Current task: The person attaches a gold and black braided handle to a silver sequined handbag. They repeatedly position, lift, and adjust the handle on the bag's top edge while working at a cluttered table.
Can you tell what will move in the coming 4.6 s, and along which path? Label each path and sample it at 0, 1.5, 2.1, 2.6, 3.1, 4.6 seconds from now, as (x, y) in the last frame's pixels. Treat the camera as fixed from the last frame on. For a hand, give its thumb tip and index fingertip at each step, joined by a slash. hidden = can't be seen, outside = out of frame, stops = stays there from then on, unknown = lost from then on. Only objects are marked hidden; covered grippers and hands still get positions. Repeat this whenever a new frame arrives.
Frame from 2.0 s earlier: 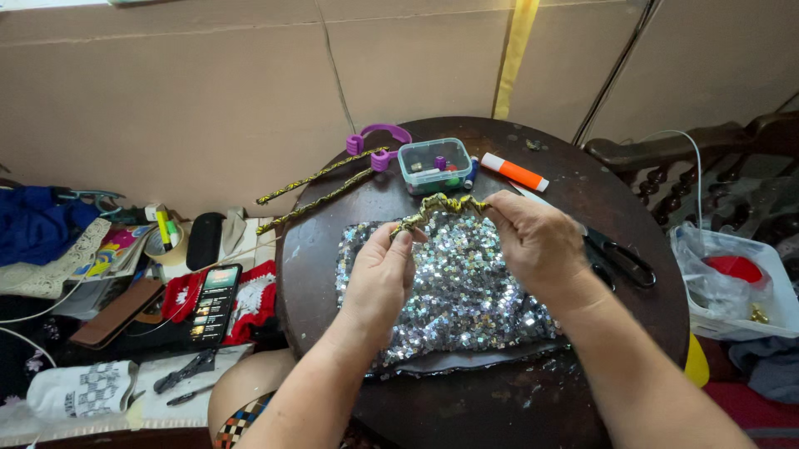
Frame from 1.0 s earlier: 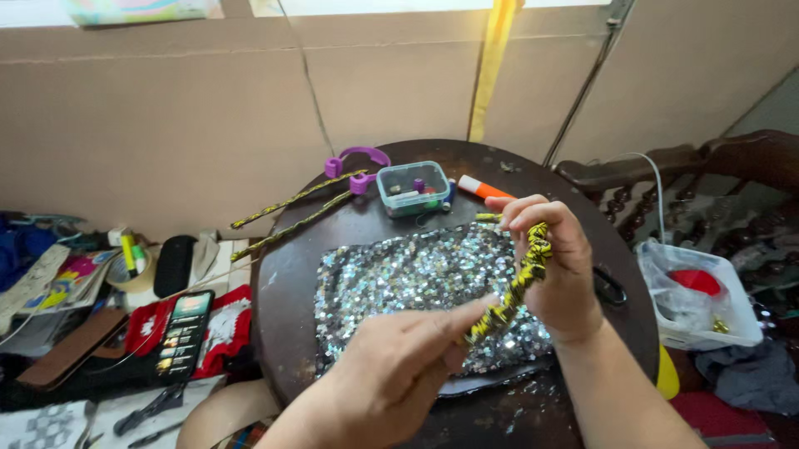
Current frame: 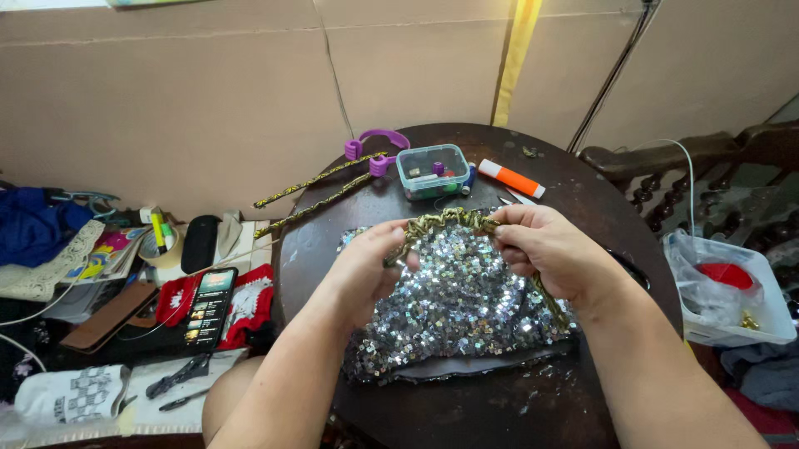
gold and black braided handle: (474, 220) (468, 240) (472, 220) (466, 274) (475, 251) (445, 278)
left hand: (396, 237)/(412, 224) (410, 247)/(426, 234) (440, 285)/(448, 259) (461, 314)/(470, 286) (383, 239)/(430, 236) (368, 199)/(395, 198)
right hand: (496, 235)/(489, 231) (489, 246)/(483, 258) (479, 191)/(471, 187) (452, 206)/(438, 207) (511, 176)/(496, 173) (483, 209)/(463, 212)

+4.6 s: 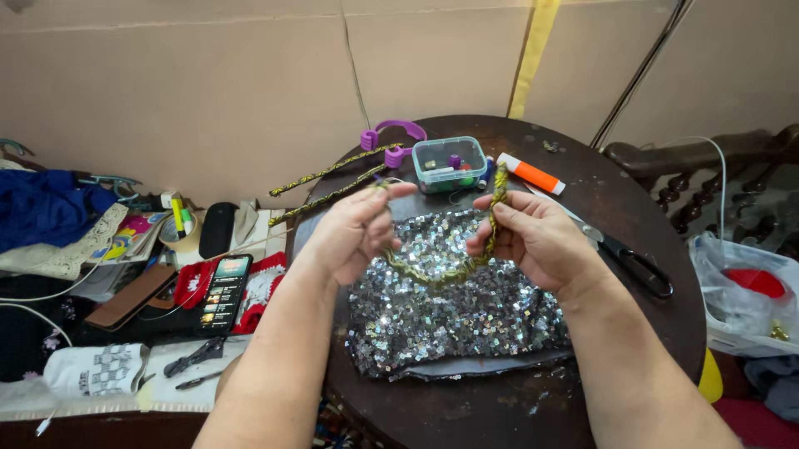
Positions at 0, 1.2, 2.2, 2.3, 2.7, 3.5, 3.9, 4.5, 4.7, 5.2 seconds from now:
gold and black braided handle: (459, 273) (439, 287) (463, 143) (459, 149) (455, 184) (452, 215) (444, 177) (439, 185) stops
silver sequined handbag: (459, 296) (459, 296) (459, 296) (459, 296) (464, 286) (459, 317) (452, 322) stops
left hand: (384, 190)/(411, 190) (373, 201)/(395, 200) (384, 214)/(400, 212) (396, 230)/(409, 235) (399, 246)/(395, 253) (388, 273)/(382, 276) (395, 250)/(388, 251) stops
right hand: (501, 204)/(481, 206) (484, 220)/(469, 213) (513, 226)/(506, 234) (512, 227)/(506, 230) (500, 241)/(506, 235) (498, 273)/(514, 277) (488, 234)/(496, 239) (487, 235)/(488, 238) stops

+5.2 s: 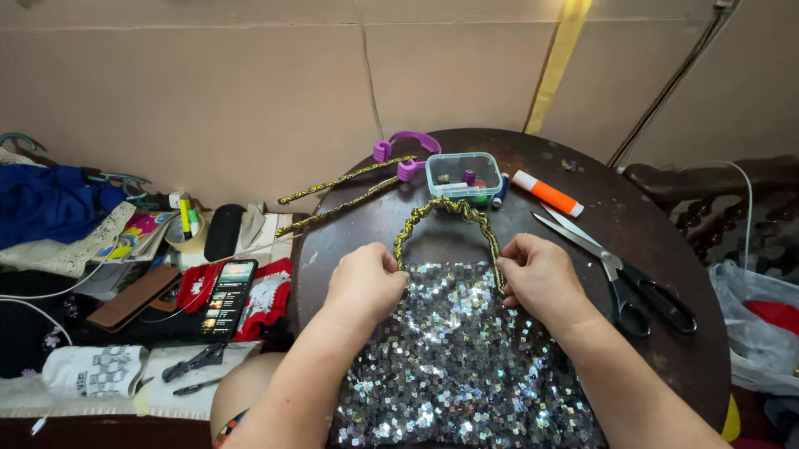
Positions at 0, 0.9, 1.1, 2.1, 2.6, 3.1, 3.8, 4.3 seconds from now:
gold and black braided handle: (454, 206) (459, 188) (464, 202) (456, 191) (473, 200) (481, 203) (460, 186) (469, 199)
left hand: (400, 275)/(391, 273) (386, 262)/(389, 262) (387, 273)/(391, 271) (372, 275)/(374, 271) (392, 282)/(394, 273) (397, 287)/(396, 276) (375, 270)/(375, 268) (382, 277)/(381, 272)
right hand: (497, 259)/(497, 264) (523, 265)/(508, 238) (520, 265)/(509, 249) (525, 273)/(509, 204) (539, 230)/(532, 222) (536, 222)/(524, 215) (546, 267)/(522, 217) (543, 236)/(525, 237)

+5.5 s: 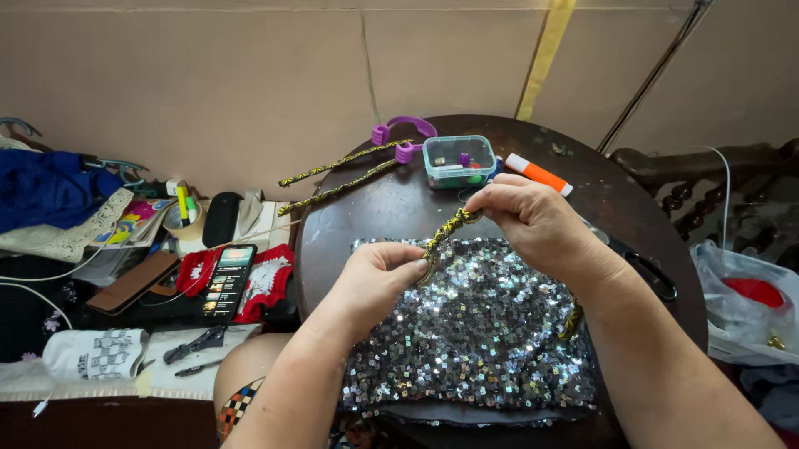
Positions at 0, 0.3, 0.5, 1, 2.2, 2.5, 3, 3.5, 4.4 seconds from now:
gold and black braided handle: (474, 212) (468, 214) (485, 190) (471, 192) (419, 194) (413, 196) (444, 212) (482, 143) (485, 145)
left hand: (431, 263)/(438, 259) (427, 253)/(443, 258) (408, 240)/(420, 239) (399, 241)/(409, 241) (433, 264)/(431, 242) (444, 262)/(438, 244) (432, 241)/(407, 166) (414, 206)/(428, 196) (398, 216)/(426, 227)
right hand: (482, 215)/(468, 212) (476, 216)/(464, 214) (518, 189)/(498, 167) (535, 236)/(519, 223) (512, 206)/(513, 199) (451, 278)/(457, 288) (548, 256)/(543, 255) (565, 198)/(558, 202) (557, 207)/(555, 214)

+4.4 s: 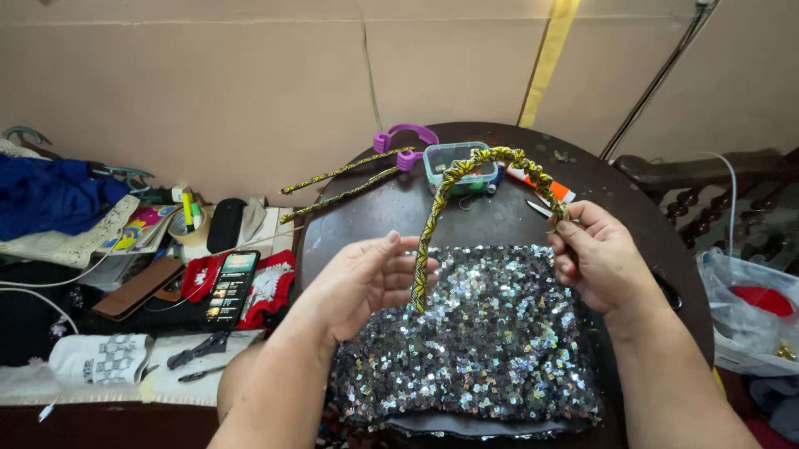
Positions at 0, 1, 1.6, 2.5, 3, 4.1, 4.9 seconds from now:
gold and black braided handle: (484, 156) (459, 187) (448, 194) stops
left hand: (396, 229)/(426, 239) (398, 233)/(422, 243) (402, 253)/(391, 230) (395, 248)/(394, 234) stops
right hand: (559, 217)/(556, 224) (527, 240)/(522, 246) (508, 243)/(510, 241) (496, 242)/(498, 242) (506, 240)/(498, 237) stops

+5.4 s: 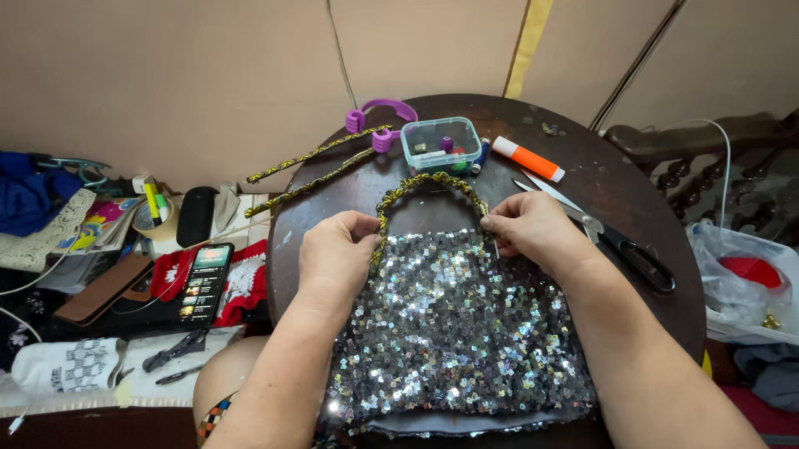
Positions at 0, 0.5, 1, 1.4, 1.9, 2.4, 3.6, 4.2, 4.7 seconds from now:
gold and black braided handle: (428, 178) (425, 178) (425, 180) (427, 183) (425, 182) (426, 183) (419, 169) (416, 173) (410, 187)
left hand: (377, 239)/(375, 226) (374, 235)/(369, 225) (373, 235)/(370, 225) (373, 237)/(369, 227) (374, 234)/(370, 225) (374, 235)/(370, 225) (349, 225)/(358, 216) (351, 249)/(376, 236) (355, 233)/(374, 235)
right hand: (483, 220)/(487, 227) (480, 225)/(478, 229) (482, 229)/(489, 231) (484, 230)/(498, 229) (481, 229)/(493, 235) (480, 228)/(494, 235) (487, 225)/(487, 217) (489, 223)/(483, 215) (486, 246)/(482, 239)

